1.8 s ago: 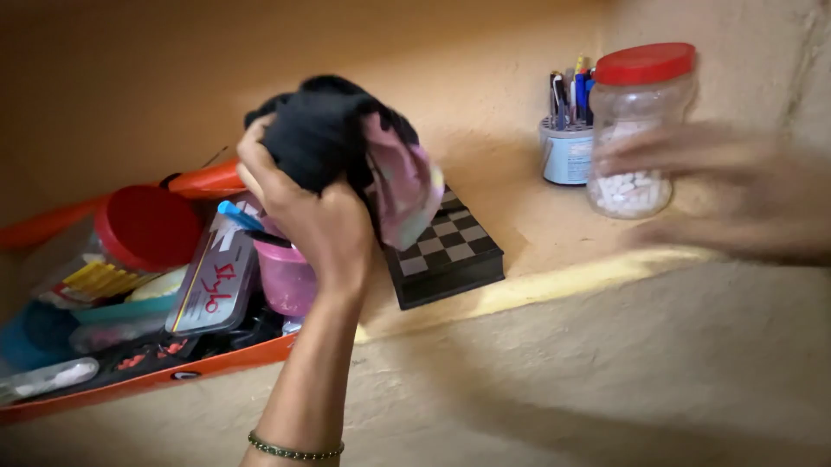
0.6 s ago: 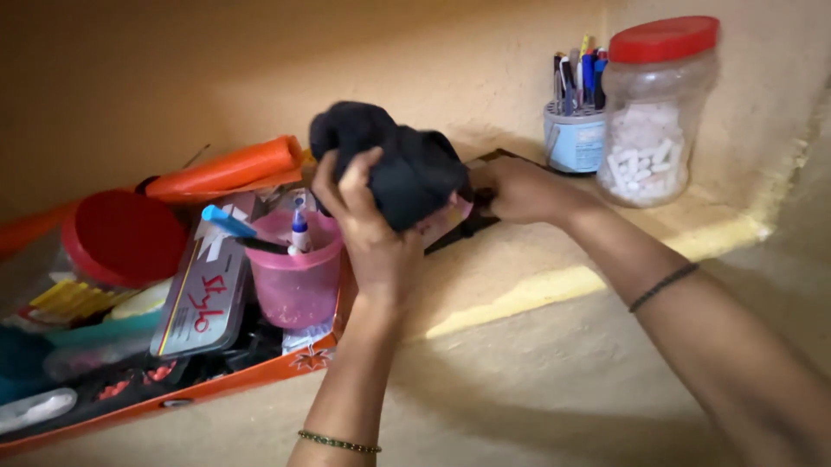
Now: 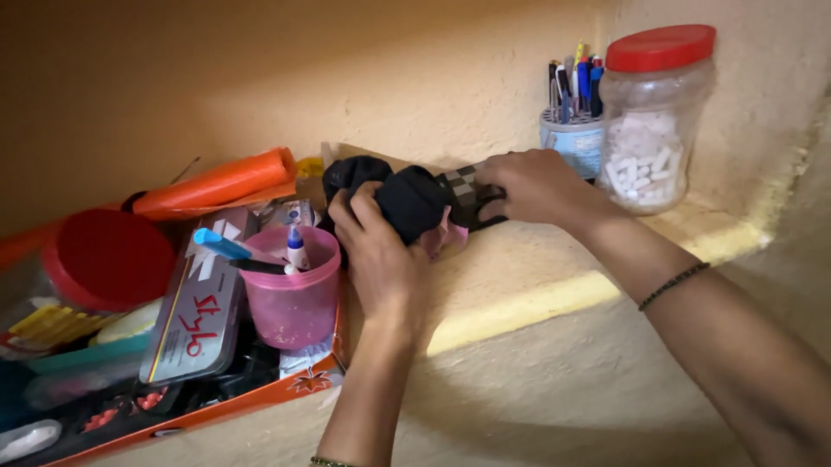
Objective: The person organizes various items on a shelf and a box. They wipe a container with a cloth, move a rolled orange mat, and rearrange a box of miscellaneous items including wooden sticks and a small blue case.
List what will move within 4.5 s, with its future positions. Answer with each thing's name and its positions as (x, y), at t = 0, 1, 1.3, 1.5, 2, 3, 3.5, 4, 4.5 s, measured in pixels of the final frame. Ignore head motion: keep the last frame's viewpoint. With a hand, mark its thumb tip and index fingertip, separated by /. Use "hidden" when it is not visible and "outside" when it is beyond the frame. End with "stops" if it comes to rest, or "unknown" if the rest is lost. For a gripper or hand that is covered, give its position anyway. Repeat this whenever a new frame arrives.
black and pink cloth: (400, 205) (155, 266) (317, 163) (424, 182) (458, 200) (437, 213) (384, 201) (467, 246) (469, 203)
checkered chess box: (465, 195) (413, 225) stops
pink pen cup: (291, 288) (404, 152) (436, 113) (504, 127) (495, 143) (513, 145) stops
red-lidded jar with yellow label: (81, 288) (81, 288) (81, 288) (81, 288) (81, 288) (20, 276) (395, 82) (391, 148) (355, 135)
left hand: (434, 226)/(374, 186) (180, 242)/(8, 261) (300, 152)/(217, 138) (397, 195)/(349, 159) (426, 215)/(402, 174) (444, 240)/(420, 196) (380, 226)/(330, 197) (431, 234)/(413, 195) (441, 229)/(409, 154)
right hand: (485, 219)/(484, 191) (339, 256)/(331, 230) (442, 141)/(433, 117) (500, 131)/(520, 113) (518, 115)/(527, 86) (102, 290)/(56, 185) (409, 35)/(419, 36) (406, 156)/(377, 95) (508, 227)/(487, 166)

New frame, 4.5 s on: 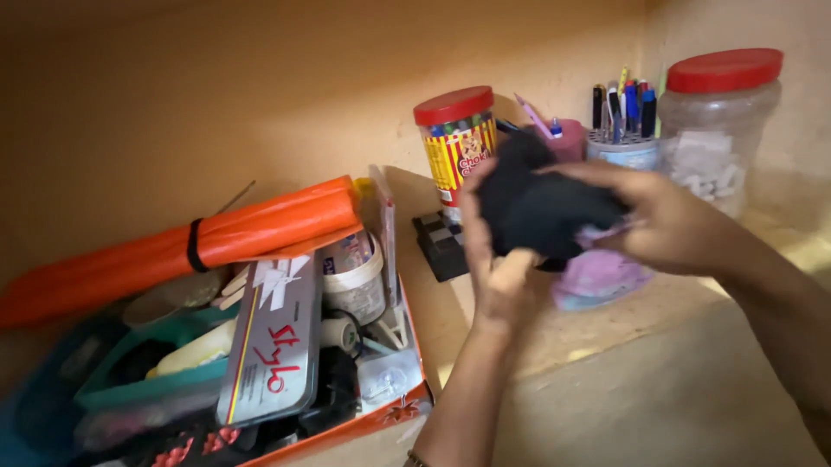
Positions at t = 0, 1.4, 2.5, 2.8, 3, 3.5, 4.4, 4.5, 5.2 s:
black and pink cloth: (552, 218) outside outside outside (794, 291) outside (616, 320) (608, 319) (595, 258)
red-lidded jar with yellow label: (458, 149) (785, 320) (718, 171) (564, 223) (599, 342) (581, 309) (463, 169) (462, 168) (464, 159)
left hand: (535, 248)/(495, 168) (745, 328)/(710, 239) (732, 324)/(631, 237) (574, 237)/(548, 206) (575, 325)/(565, 261) (566, 334)/(547, 274) (515, 159)/(409, 153) (510, 160)/(415, 151) (415, 206)/(357, 135)
right hand: (585, 242)/(559, 179) (781, 250)/(812, 153) outside/(773, 348) (762, 345)/(770, 283) (716, 276)/(751, 222) (641, 397)/(638, 350) (586, 295)/(572, 241) (586, 298)/(572, 247) (541, 300)/(526, 240)

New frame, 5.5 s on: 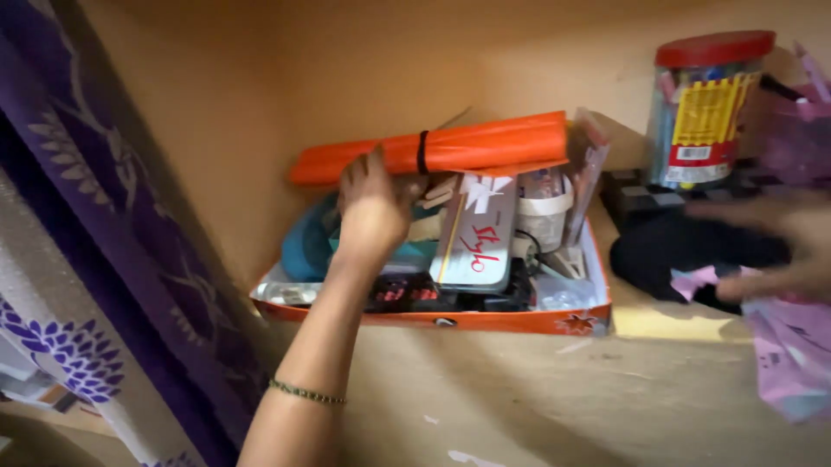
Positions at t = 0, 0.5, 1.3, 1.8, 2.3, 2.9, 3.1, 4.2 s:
black and pink cloth: (721, 279) (721, 236) (721, 236) outside outside outside outside (662, 276)
rolled orange mat: (426, 152) (410, 145) outside outside outside outside outside outside
left hand: (411, 189)/(378, 139) (399, 206)/(364, 179) outside (767, 186)/outside outside outside (750, 208)/(798, 180) outside/(808, 80)
right hand: (703, 283)/(691, 203) (437, 173)/(417, 119) outside (801, 287)/(773, 263) outside outside outside outside

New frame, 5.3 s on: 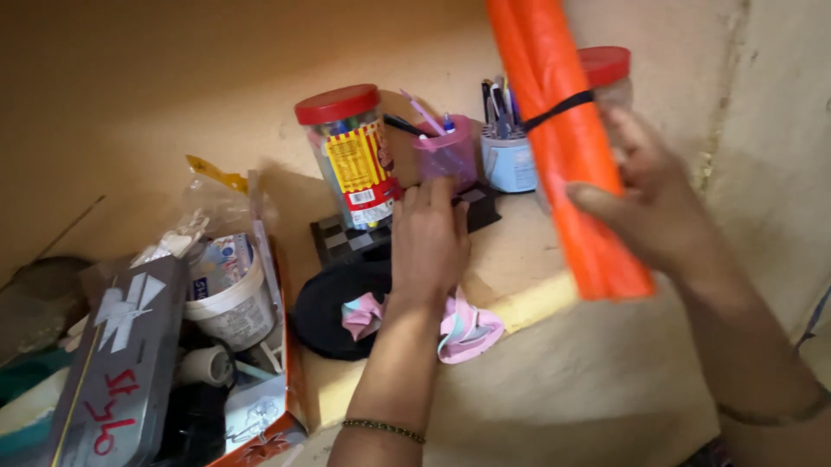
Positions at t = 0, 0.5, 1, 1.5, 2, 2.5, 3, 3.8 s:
rolled orange mat: (561, 119) outside outside outside (784, 33) (675, 18) (690, 39) (563, 144)
red-lidded clear jar of chalk: (610, 91) (580, 125) (596, 115) (570, 118) (574, 115) (581, 114) (576, 116) (588, 123)
left hand: (463, 205)/(456, 185) (615, 184)/(509, 131) (605, 168)/(517, 129) (593, 162)/(494, 128) (589, 160)/(488, 128) (586, 166)/(498, 123) (590, 157)/(491, 125) (605, 172)/(496, 134)
right hand: (573, 192)/(585, 110) (696, 170)/(752, 68) (662, 139)/(710, 85) (651, 130)/(702, 63) (631, 121)/(673, 53) (588, 105)/(611, 60) (592, 135)/(605, 99) (659, 126)/(686, 98)

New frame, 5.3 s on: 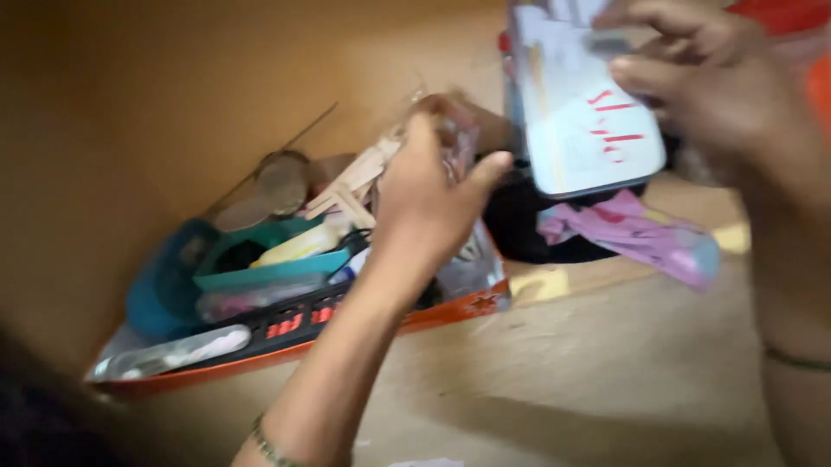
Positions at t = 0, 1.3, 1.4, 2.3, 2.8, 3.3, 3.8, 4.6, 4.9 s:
black and pink cloth: (595, 227) (662, 205) (672, 185) (724, 209) (693, 285) (655, 262) (640, 231) stops
checkered chess box: (597, 165) (597, 165) (597, 165) (597, 165) (597, 165) (597, 165) (597, 165) (542, 167) (581, 153)
grey Stylo tin case: (584, 97) (624, 150) (626, 151) (567, 233) (611, 338) (526, 292) (587, 156) (774, 6) outside
left hand: (498, 158)/(431, 101) (543, 149)/(528, 139) (555, 149)/(547, 142) (501, 258)/(466, 276) (586, 333)/(549, 346) (433, 282)/(436, 321) (453, 126)/(450, 127) (615, 175)/(588, 162) (571, 156)/(499, 127)
right hand: (618, 75)/(604, 31) (779, 155)/(752, 148) (766, 129)/(759, 114) (732, 223)/(753, 189) (666, 324)/(724, 298) (650, 291)/(672, 280) (697, 163)/(690, 123) outside (744, 0)/outside

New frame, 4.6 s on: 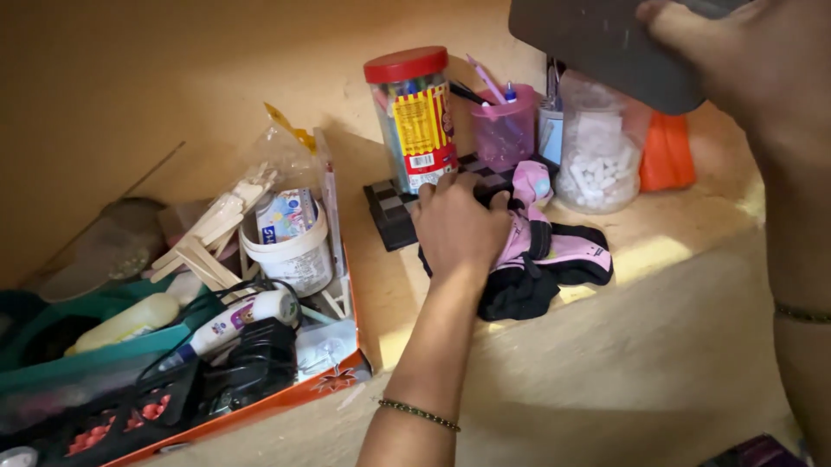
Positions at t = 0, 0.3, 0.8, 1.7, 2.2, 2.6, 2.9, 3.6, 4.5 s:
checkered chess box: (435, 192) (466, 181) (467, 196) stops
pink pen cup: (504, 127) (504, 127) (504, 127) (504, 127) (504, 127) (523, 126) (519, 122) (494, 126) (496, 137)
red-lidded jar with yellow label: (414, 121) (414, 121) (424, 120) (389, 120) (395, 90) (415, 114) (416, 113) (427, 111) (429, 124)
grey Stylo tin case: (610, 45) (538, 26) (514, 16) (480, 96) (463, 166) (465, 176) stops
left hand: (503, 196)/(479, 184) (462, 179)/(390, 152) (468, 173)/(372, 147) (427, 160)/(343, 164) (440, 138)/(354, 140) (454, 169)/(393, 159) (477, 188)/(369, 157) (435, 193)/(392, 136) (560, 237)/(539, 231)
right hand: (651, 25)/(669, 0) (588, 38)/(607, 4) (568, 22)/outside (523, 117)/(536, 102) (483, 177)/(484, 152) (518, 148)/(524, 114) (492, 149)/(513, 103) (492, 153)/(516, 78) (507, 281)/(491, 246)

